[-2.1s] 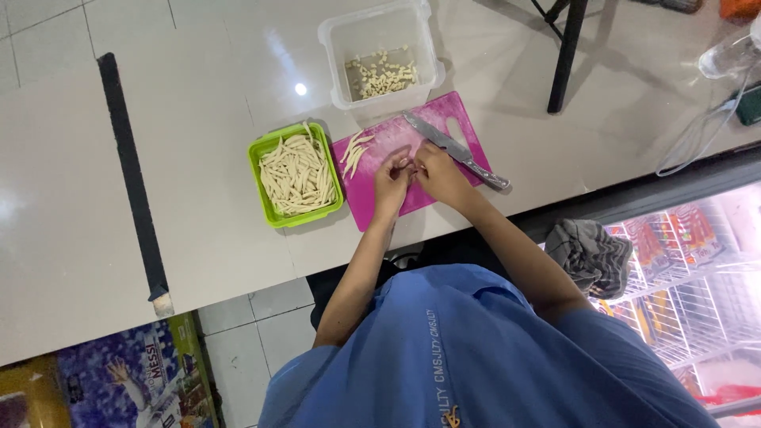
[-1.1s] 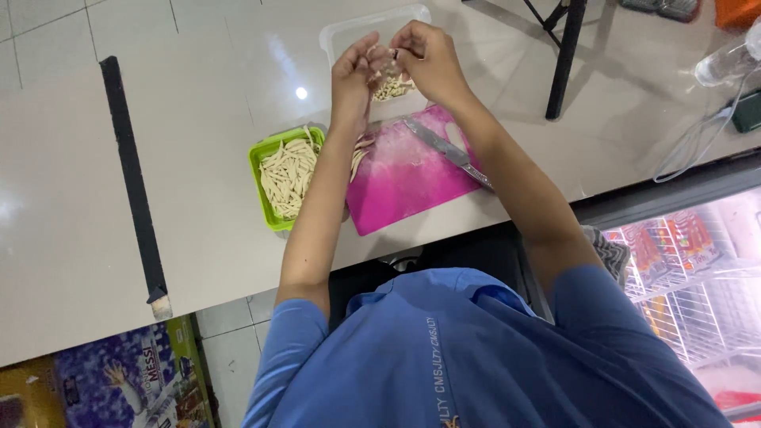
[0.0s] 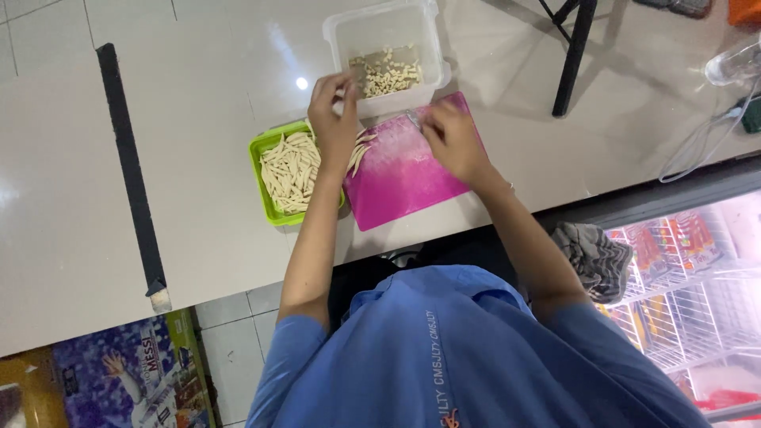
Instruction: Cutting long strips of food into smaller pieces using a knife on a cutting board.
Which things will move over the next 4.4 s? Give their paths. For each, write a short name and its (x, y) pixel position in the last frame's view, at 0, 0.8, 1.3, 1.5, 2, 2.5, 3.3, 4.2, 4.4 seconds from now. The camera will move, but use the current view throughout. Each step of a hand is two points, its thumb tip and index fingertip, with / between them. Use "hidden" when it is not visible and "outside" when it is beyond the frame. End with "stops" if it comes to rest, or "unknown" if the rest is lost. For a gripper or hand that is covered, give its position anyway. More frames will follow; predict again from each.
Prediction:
kitchen knife: (416, 121) (450, 167) (447, 184) (444, 198) (442, 197) (441, 196) (441, 205) stops
pale food strip: (365, 139) (368, 135) (414, 165) (415, 166) (417, 167) (416, 165) (413, 169) stops
left hand: (355, 84)/(355, 73) (366, 137)/(363, 131) (414, 172)/(414, 163) (413, 172)/(414, 164) (414, 173)/(415, 164) (414, 170)/(412, 165) stops
right hand: (426, 127)/(424, 122) (468, 199)/(477, 190) (455, 210)/(468, 210) (453, 221)/(463, 224) (448, 225)/(462, 231) (448, 223)/(462, 228) (449, 233)/(463, 240) stops

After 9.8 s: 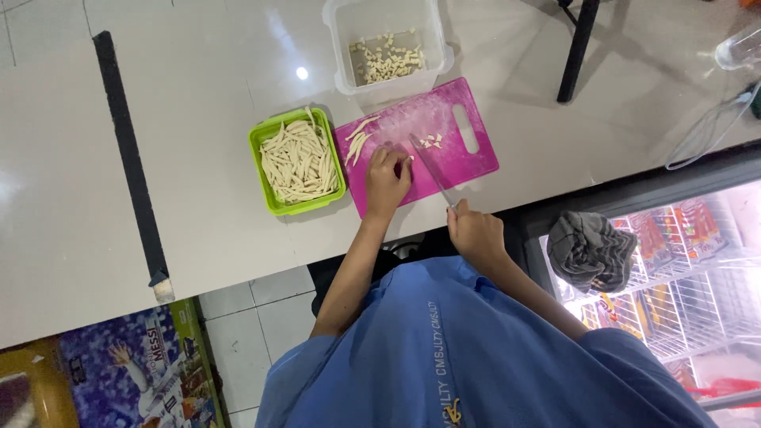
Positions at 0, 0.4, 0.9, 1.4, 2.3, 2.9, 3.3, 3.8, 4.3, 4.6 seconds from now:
kitchen knife: (439, 183) (434, 193) (426, 183) (417, 178) stops
handful of chopped food pieces: (432, 141) (432, 141) (432, 141) (432, 141) (425, 148) (421, 147) (416, 106) (397, 33) hidden hidden
left hand: (408, 159)/(403, 159) (406, 161)/(403, 159) (399, 154)/(397, 152) (402, 161)/(405, 154) (411, 161)/(410, 153) (392, 132)/(393, 135) (375, 76)/(373, 76) (360, 46)/(360, 37) (362, 59)/(363, 40) (364, 80)/(365, 62)
right hand: (449, 211)/(462, 216) (444, 221)/(456, 226) (436, 208)/(451, 211) (429, 199)/(441, 184) (426, 158)/(422, 153) (422, 146)/(417, 141) (415, 107)/(410, 104) (399, 31)/(393, 22) (419, 40)/(393, 25) (431, 105)/(425, 100)

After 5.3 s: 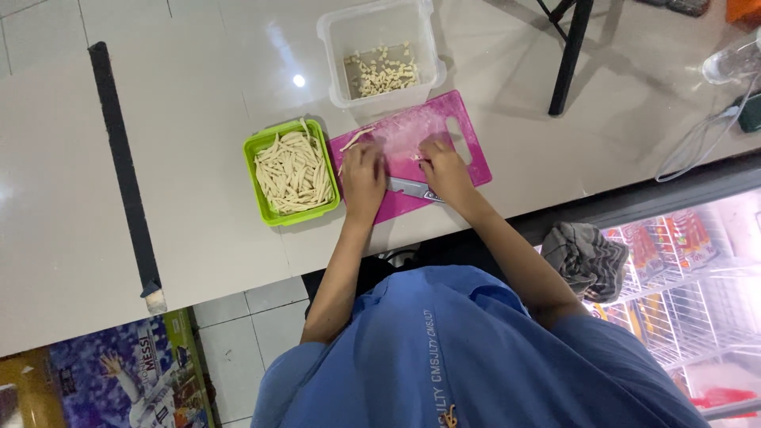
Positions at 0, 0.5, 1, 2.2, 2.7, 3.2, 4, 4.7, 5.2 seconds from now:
kitchen knife: (411, 188) (411, 188) (411, 188) (445, 182) (441, 191) (427, 178) (434, 196) (438, 181) (432, 196)
pale food strip: (356, 138) (370, 138) (402, 152) (410, 157) (412, 157) (411, 159) (409, 163) stops
left hand: (382, 159)/(379, 148) (369, 146)/(364, 133) (401, 160)/(398, 151) (408, 165)/(408, 158) (409, 167)/(410, 158) (407, 168)/(408, 160) stops
right hand: (421, 164)/(420, 149) (432, 169)/(427, 168) (425, 77)/(418, 73) (462, 205)/(472, 198) (453, 218)/(465, 219) (435, 209)/(449, 206) (441, 227)/(455, 226) (446, 216)/(458, 214) (438, 223)/(451, 225)

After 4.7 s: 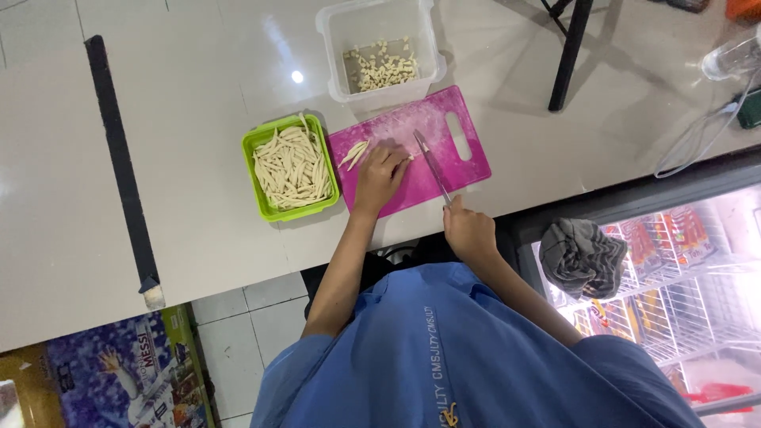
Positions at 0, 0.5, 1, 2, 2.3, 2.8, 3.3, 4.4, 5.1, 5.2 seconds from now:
kitchen knife: (436, 176) (429, 191) (431, 188) (418, 176) (439, 176) (423, 190) (421, 180) (420, 187) (443, 174) (449, 164)
left hand: (407, 161)/(404, 157) (404, 163)/(403, 158) (403, 162)/(400, 160) (400, 161)/(398, 155) (401, 159)/(400, 155) (398, 164)/(399, 159) (397, 160)/(399, 154) (394, 168)/(397, 158) (391, 162)/(396, 154) (391, 162)/(395, 152)
right hand: (444, 211)/(456, 210) (435, 218)/(448, 221) (440, 215)/(453, 216) (425, 204)/(437, 206) (447, 206)/(460, 205) (434, 219)/(446, 219) (427, 209)/(440, 208) (422, 208)/(435, 208) (446, 194)/(463, 186) (452, 184)/(469, 174)

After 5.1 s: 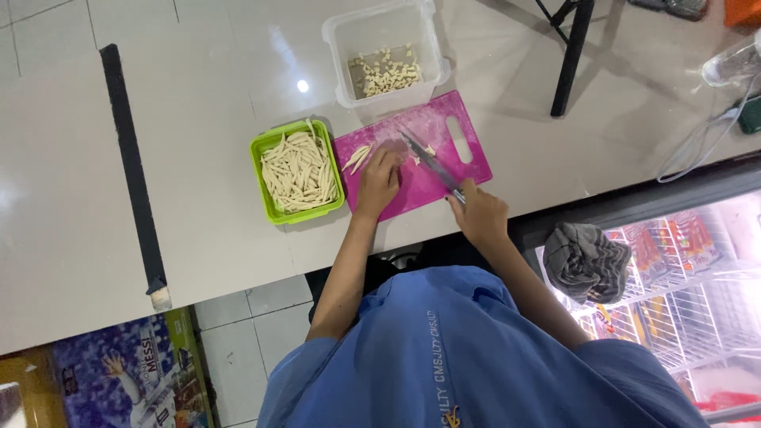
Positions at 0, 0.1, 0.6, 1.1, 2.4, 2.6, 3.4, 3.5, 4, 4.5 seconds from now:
kitchen knife: (444, 175) (449, 164) (445, 154) stops
handful of chopped food pieces: (428, 151) (428, 151) (428, 151) (429, 154) (386, 59) (388, 61) (386, 62) (385, 65) hidden hidden
left hand: (394, 166)/(398, 158) (394, 166)/(398, 156) (392, 167)/(407, 150) (388, 149)/(389, 140) (379, 59)/(382, 51) (379, 63)/(379, 51) (367, 66)/(374, 59) (363, 69)/(373, 57) (358, 94)/(361, 74) (376, 162)/(371, 146)
right hand: (449, 198)/(465, 190) (454, 188)/(471, 177) (436, 155)/(437, 149) (432, 161)/(426, 157) (392, 56)/(386, 52) (397, 56)/(384, 52) (401, 64)/(389, 54) (402, 67)/(391, 57) (412, 186)/(408, 175) (426, 185)/(415, 175)

